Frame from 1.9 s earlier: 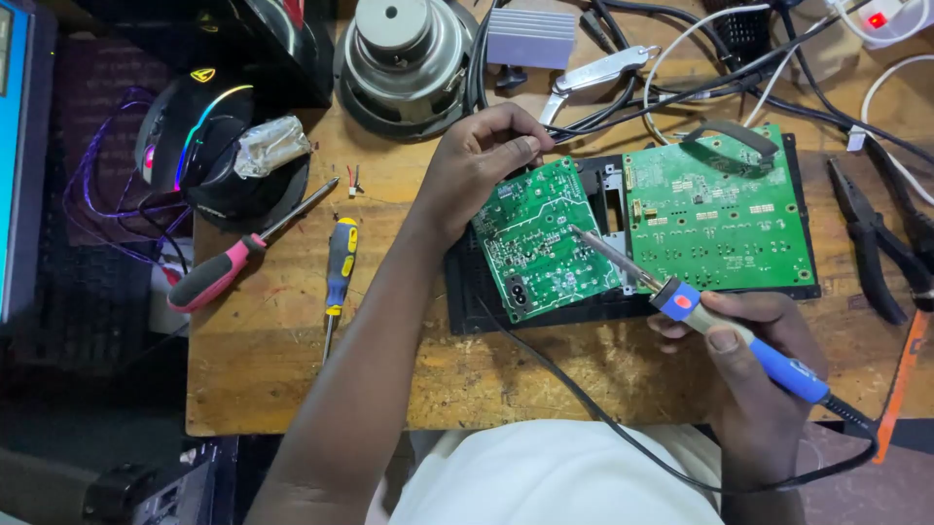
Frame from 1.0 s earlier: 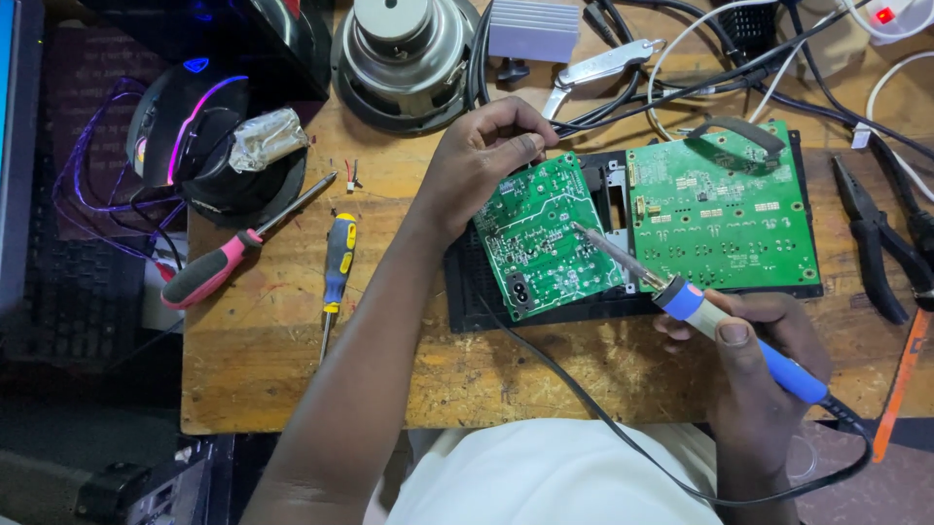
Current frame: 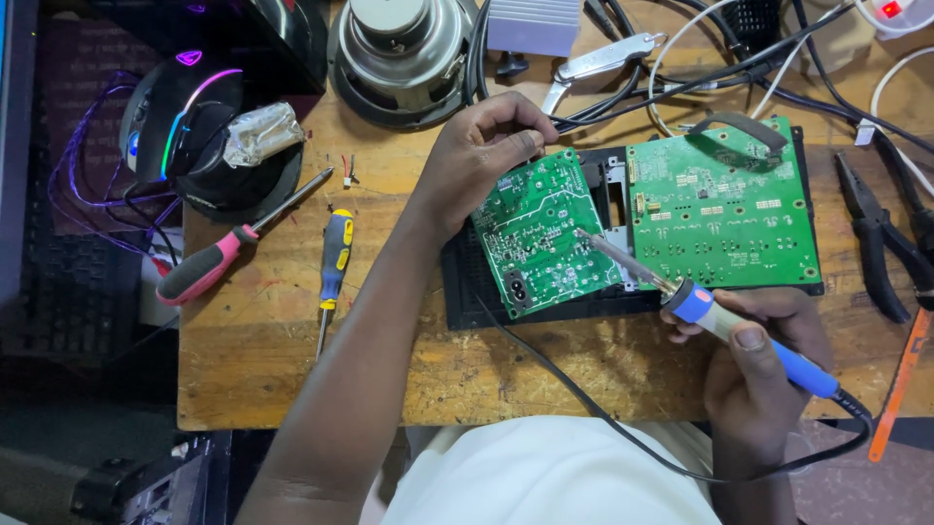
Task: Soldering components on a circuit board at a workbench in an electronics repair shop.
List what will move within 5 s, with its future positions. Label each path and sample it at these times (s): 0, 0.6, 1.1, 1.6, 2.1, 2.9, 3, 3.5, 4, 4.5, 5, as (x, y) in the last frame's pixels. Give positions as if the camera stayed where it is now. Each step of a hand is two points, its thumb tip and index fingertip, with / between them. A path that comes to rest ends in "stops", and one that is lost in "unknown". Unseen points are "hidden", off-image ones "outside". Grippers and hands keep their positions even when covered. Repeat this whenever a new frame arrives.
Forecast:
blue and grey soldering iron: (709, 315) (711, 320) (713, 316) (713, 315) (715, 312) (717, 311) (717, 311) (716, 309) (716, 309) (717, 309) (728, 308)
right hand: (741, 324)/(725, 299) (739, 328)/(732, 309) (746, 314)/(728, 304) (747, 316)/(727, 307) (748, 313)/(729, 301) (751, 310)/(728, 299) (749, 307)/(726, 298) (753, 308)/(727, 297) (752, 309)/(729, 296) (753, 305)/(727, 295) (776, 314)/(740, 293)

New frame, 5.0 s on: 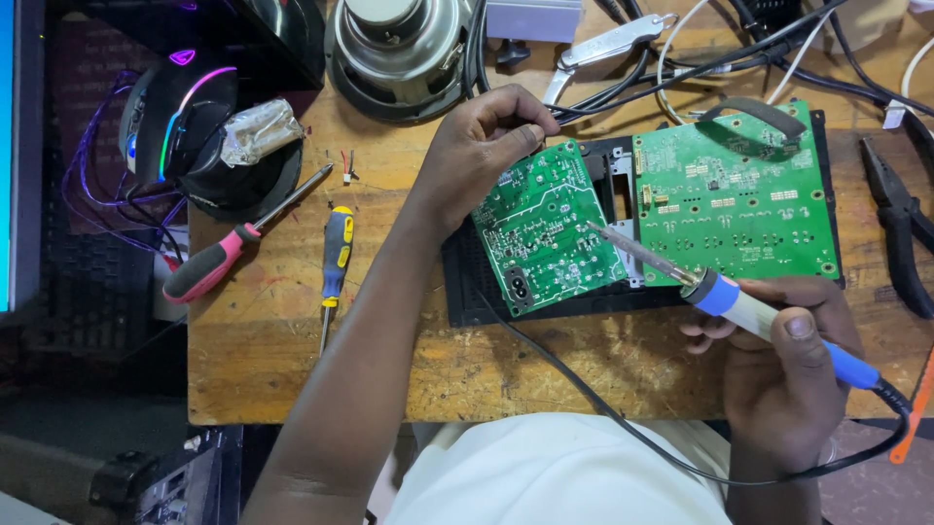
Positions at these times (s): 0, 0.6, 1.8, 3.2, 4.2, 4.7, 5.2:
blue and grey soldering iron: (736, 306) (719, 304) (716, 300) (712, 301) (722, 302) (711, 305) (707, 308)
right hand: (786, 313)/(749, 290) (768, 312)/(732, 289) (761, 311)/(732, 287) (754, 312)/(729, 286) (767, 317)/(744, 290) (752, 320)/(730, 290) (737, 321)/(724, 294)

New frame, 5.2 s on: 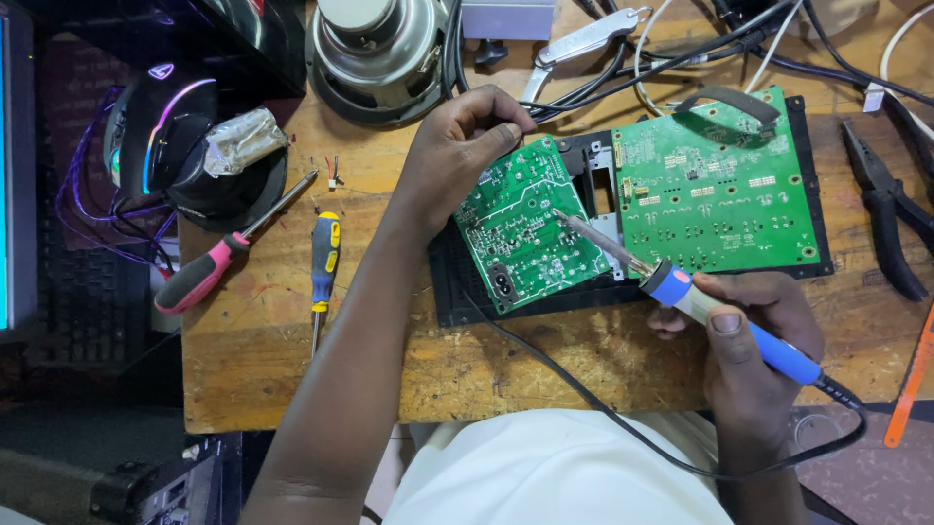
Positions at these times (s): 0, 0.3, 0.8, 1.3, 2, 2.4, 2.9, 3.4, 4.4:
right hand: (717, 310)/(706, 284) (713, 312)/(705, 289) (721, 315)/(714, 291) (726, 306)/(710, 284) (723, 311)/(711, 284) (738, 318)/(722, 285) (735, 315)/(723, 292) (735, 310)/(722, 290) (739, 308)/(726, 288)

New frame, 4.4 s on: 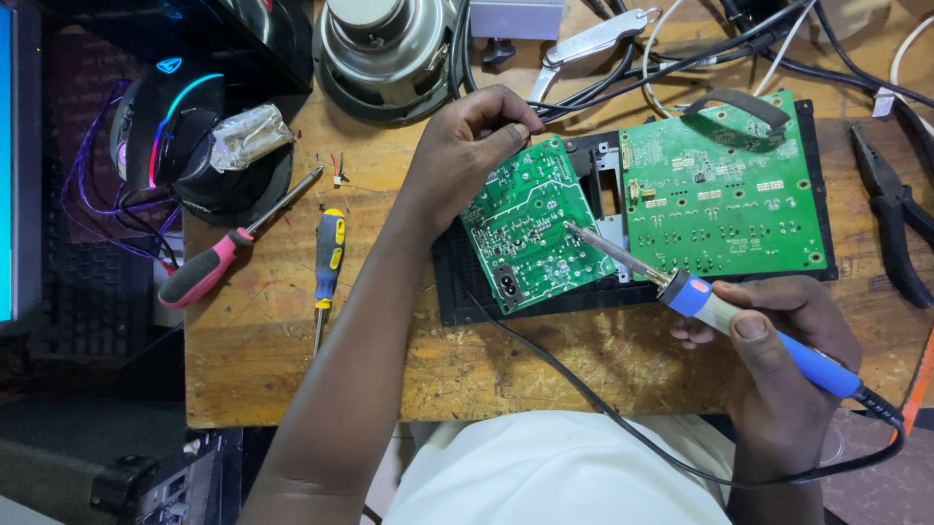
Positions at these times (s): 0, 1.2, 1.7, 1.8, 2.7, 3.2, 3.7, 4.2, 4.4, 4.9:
right hand: (745, 312)/(732, 292) (743, 310)/(729, 292) (740, 307)/(728, 290) (741, 306)/(728, 289) (746, 311)/(729, 292) (748, 316)/(731, 292) (757, 317)/(734, 294) (767, 318)/(748, 290) (765, 320)/(740, 288) (743, 301)/(717, 277)

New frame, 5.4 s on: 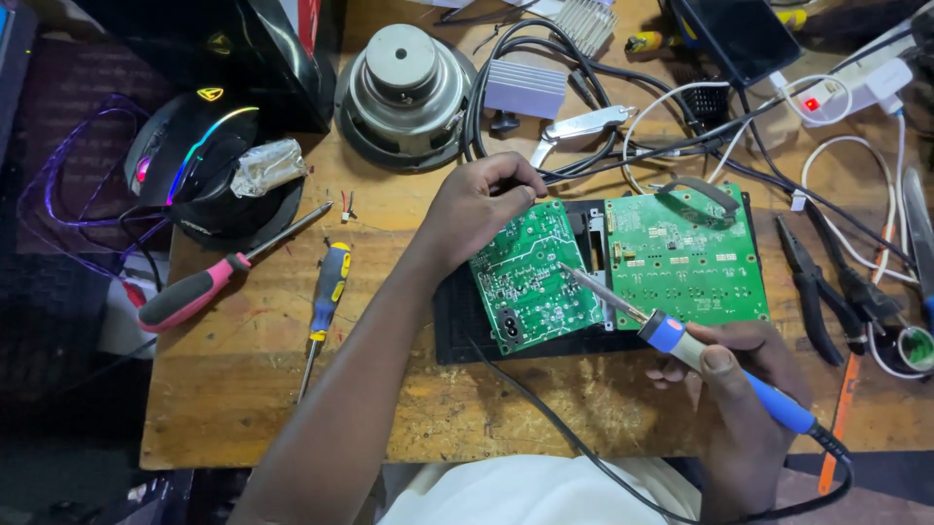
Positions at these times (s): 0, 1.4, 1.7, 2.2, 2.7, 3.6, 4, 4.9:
left hand: (532, 194)/(541, 199) (524, 175)/(543, 182) (531, 183)/(546, 188) (533, 179)/(547, 187) (531, 177)/(551, 176) (529, 183)/(550, 181) stops
right hand: (713, 350)/(698, 337) (714, 360)/(694, 341) (718, 347)/(690, 331) (718, 345)/(687, 326) (711, 354)/(676, 321) stops

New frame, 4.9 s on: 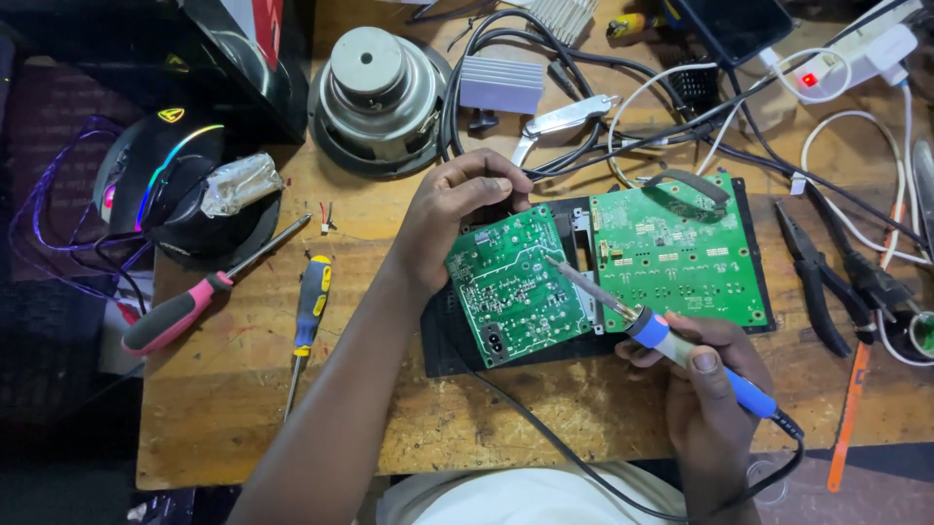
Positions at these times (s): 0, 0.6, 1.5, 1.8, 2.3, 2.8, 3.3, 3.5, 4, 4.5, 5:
blue and grey soldering iron: (667, 343) (672, 345) (664, 345) (663, 346) (660, 347) (655, 349) (646, 349) (643, 348) (644, 349) (652, 349) (648, 339)
right hand: (700, 353)/(671, 320) (713, 357)/(677, 319) (701, 354)/(665, 319) (702, 352)/(664, 321) (694, 353)/(661, 322) (688, 368)/(660, 327) (675, 367)/(652, 328) (672, 366)/(648, 328) (669, 367)/(647, 328) (681, 370)/(657, 325) (676, 363)/(653, 313)

